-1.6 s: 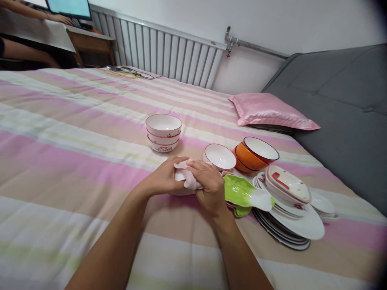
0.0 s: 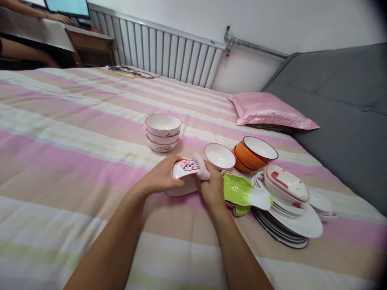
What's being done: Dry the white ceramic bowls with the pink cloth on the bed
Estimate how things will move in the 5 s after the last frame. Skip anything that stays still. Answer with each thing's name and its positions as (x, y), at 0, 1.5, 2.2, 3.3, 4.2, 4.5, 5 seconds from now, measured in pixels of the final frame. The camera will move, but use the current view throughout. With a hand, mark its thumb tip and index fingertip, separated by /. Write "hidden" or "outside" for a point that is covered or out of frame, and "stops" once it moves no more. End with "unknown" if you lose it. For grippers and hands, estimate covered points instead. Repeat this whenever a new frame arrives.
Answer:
left hand: (179, 181)/(187, 166) (182, 183)/(190, 163) (189, 181)/(189, 161) (186, 180)/(194, 159) (187, 182)/(192, 163) stops

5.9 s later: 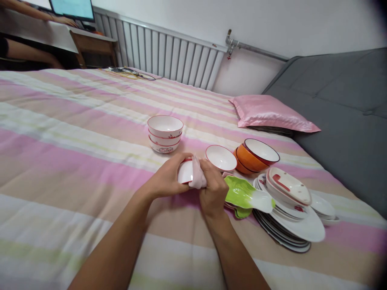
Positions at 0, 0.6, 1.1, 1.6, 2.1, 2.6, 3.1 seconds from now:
white ceramic bowl with red rim: (186, 172) (183, 170) (183, 171) (187, 174) (188, 173) (186, 177) (173, 226)
pink cloth: (197, 174) (195, 171) (194, 169) (198, 173) (203, 170) (201, 172) (195, 198)
left hand: (192, 185)/(197, 160) (193, 182)/(192, 166) (194, 182)/(194, 163) (188, 186)/(195, 156) (195, 187)/(194, 157) (184, 186)/(188, 165) (167, 227)/(170, 208)
right hand: (207, 175)/(198, 159) (198, 187)/(195, 157) (199, 179)/(193, 159) (204, 178)/(194, 162) (206, 179)/(197, 161) (208, 182)/(200, 168) (199, 211)/(194, 196)

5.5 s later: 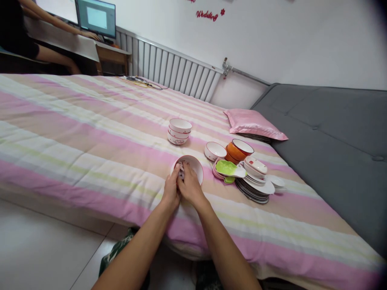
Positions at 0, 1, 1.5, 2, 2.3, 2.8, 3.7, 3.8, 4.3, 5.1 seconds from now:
white ceramic bowl with red rim: (190, 168) (193, 169) (198, 171) (202, 172) (202, 171) (202, 175) (203, 172) (203, 172) (203, 172) (202, 175)
pink cloth: (181, 172) (186, 183) (193, 188) (201, 187) (203, 182) (210, 175) (201, 184) (201, 185) (203, 186) (217, 175)
left hand: (180, 165)/(186, 164) (187, 167)/(191, 169) (198, 179)/(192, 173) (205, 190)/(194, 169) (205, 189)/(193, 168) (205, 193)/(196, 167) (204, 189)/(195, 167) stops
right hand: (178, 175)/(182, 161) (189, 186)/(182, 182) (199, 186)/(193, 176) (201, 189)/(198, 177) (207, 185)/(202, 175) (216, 178)/(208, 170) (204, 185)/(198, 176) (203, 187)/(197, 177) (204, 187)/(197, 186) (221, 176)/(222, 168)

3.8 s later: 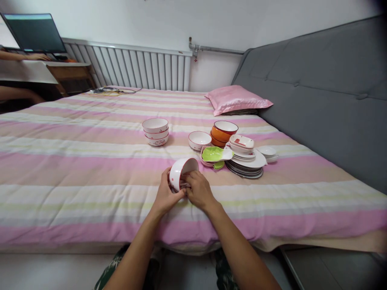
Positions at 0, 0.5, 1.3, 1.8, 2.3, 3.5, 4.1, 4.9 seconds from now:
pink cloth: (186, 184) (186, 185) (199, 169) (194, 170) (199, 168) (199, 172) (201, 175) (199, 182)
right hand: (188, 186)/(180, 178) (187, 186)/(180, 188) (203, 169)/(203, 160) (192, 170)/(191, 167) (208, 162)/(200, 163) (209, 162)/(204, 158) (205, 164)/(205, 167) (210, 163)/(211, 158)

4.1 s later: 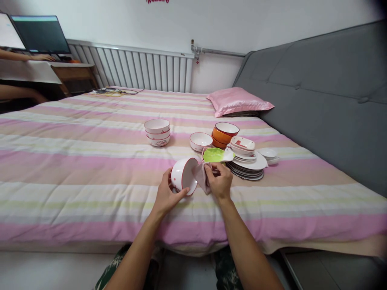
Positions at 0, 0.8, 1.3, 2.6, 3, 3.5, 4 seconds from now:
pink cloth: (203, 176) (200, 183) (197, 185) (197, 187) (201, 179) (203, 183) (212, 174)
right hand: (206, 165)/(207, 168) (211, 164)/(213, 159) (196, 172)/(199, 171) (202, 174)/(204, 171) (212, 167)/(214, 169) (207, 175)/(206, 167) (221, 161)/(224, 150)

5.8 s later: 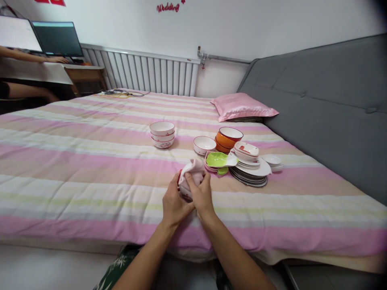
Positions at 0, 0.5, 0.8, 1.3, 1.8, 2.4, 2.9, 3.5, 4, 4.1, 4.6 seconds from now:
white ceramic bowl with red rim: (187, 182) (188, 174) (188, 177) (189, 180) (182, 178) (177, 176) (184, 173) (189, 176) (185, 174) (183, 173) (181, 171)
pink cloth: (192, 176) (190, 179) (198, 170) (199, 173) (186, 177) (181, 176) (189, 179) (202, 169) (194, 174) (191, 174) (189, 177)
left hand: (195, 197)/(180, 172) (190, 191)/(174, 170) (189, 191)/(176, 168) (188, 195)/(179, 171) (185, 191)/(173, 169) (184, 194)/(166, 168) (185, 191)/(175, 172) (181, 192)/(181, 173) (184, 186)/(179, 169) (183, 186)/(178, 169) (180, 184)/(175, 168)

